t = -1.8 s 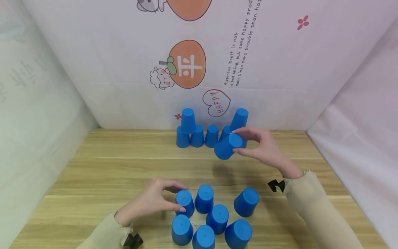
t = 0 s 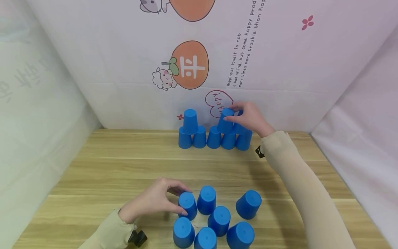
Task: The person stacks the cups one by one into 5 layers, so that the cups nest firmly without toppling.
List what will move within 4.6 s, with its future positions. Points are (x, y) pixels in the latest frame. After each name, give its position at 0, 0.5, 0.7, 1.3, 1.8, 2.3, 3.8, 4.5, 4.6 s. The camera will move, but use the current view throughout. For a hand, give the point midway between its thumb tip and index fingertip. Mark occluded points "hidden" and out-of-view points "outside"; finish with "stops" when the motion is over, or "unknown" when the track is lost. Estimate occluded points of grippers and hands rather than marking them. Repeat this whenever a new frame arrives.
blue plastic cup: (187, 205) (184, 199) (183, 189) (195, 159) (200, 133) (204, 106) (208, 121) stops
blue plastic cup: (248, 205) (248, 205) (248, 205) (248, 205) (248, 205) (248, 205) (249, 204) (247, 197) (247, 194)
left hand: (194, 201) (191, 193) (189, 184) (199, 156) (203, 127) (207, 100) (214, 112) (211, 110) (212, 114)
right hand: (231, 113) (232, 111) (234, 110) (244, 129) (248, 160) (250, 184) (254, 199) (254, 190) (254, 188)

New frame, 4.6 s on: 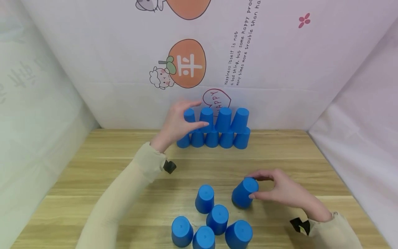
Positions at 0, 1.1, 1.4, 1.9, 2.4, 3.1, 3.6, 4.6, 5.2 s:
blue plastic cup: (245, 192) (243, 147) (243, 127) (243, 103) (237, 100) stops
blue plastic cup: (205, 199) (205, 199) (205, 199) (206, 199) (205, 199) (206, 199) (206, 199) (206, 199) (199, 173)
left hand: (209, 113) (212, 179) (213, 187) (213, 193) (213, 193) (213, 194) (213, 194) (213, 193) (203, 169)
right hand: (252, 186) (250, 142) (251, 122) (249, 93) (243, 88) (242, 89) (248, 90) (237, 144) (228, 179)

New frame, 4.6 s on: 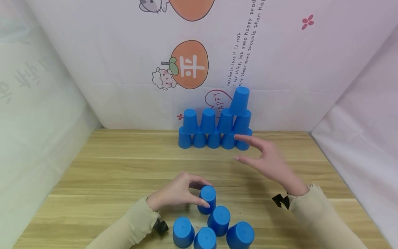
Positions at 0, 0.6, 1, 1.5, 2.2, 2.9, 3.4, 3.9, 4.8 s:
blue plastic cup: (207, 200) (201, 174) (198, 154) (196, 129) (197, 99) (199, 102) stops
left hand: (215, 194) (205, 169) (199, 150) (196, 124) (198, 89) (204, 92) (203, 90) (200, 96) (200, 154)
right hand: (239, 146) (229, 180) (223, 203) (223, 214) unknown

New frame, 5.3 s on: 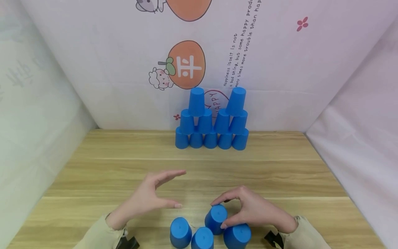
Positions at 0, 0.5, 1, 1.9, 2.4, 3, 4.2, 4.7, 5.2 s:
blue plastic cup: (216, 219) (222, 201) (226, 186) (228, 110) (226, 83) (220, 94) (216, 102) stops
blue plastic cup: (180, 232) (180, 232) (182, 229) (183, 219) stops
left hand: (188, 186) (187, 220) (188, 224) (189, 215) stops
right hand: (220, 214) (227, 196) (234, 179) (238, 101) (237, 71) (226, 82) (222, 89) (228, 92) (237, 137)

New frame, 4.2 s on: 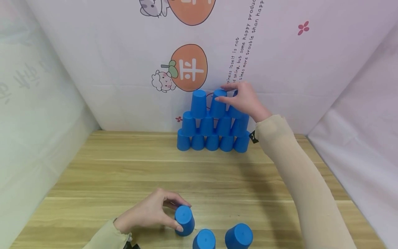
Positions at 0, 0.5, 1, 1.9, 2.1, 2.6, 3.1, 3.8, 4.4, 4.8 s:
blue plastic cup: (184, 221) (184, 220) (185, 220) (186, 199) (188, 178) (195, 136) (202, 92) (208, 71) (211, 79) (211, 79)
left hand: (190, 216) (190, 216) (190, 215) (192, 194) (193, 174) (197, 130) (207, 82) (215, 56) (218, 64) (216, 66)
right hand: (223, 92) (229, 94) (238, 139) (250, 202) (250, 214) (243, 231) (241, 235) stops

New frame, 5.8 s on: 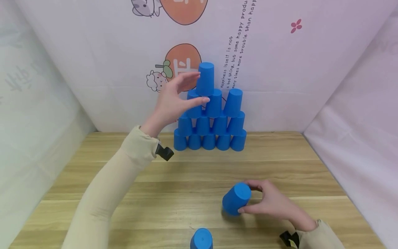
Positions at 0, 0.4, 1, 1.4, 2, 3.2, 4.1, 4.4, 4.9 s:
blue plastic cup: (237, 199) (241, 183) (244, 161) (246, 152) (247, 142) (241, 79) (228, 75) (227, 77) (226, 78)
blue plastic cup: (201, 240) (201, 240) (201, 240) (201, 240) (201, 240) (201, 240) (202, 239) (203, 237) (200, 203)
left hand: (207, 85) (208, 108) (211, 146) (212, 176) (203, 217) (207, 239) (208, 241) (207, 239) (206, 202)
right hand: (241, 199) (246, 183) (248, 160) (250, 149) (252, 139) (246, 78) (233, 74) stops

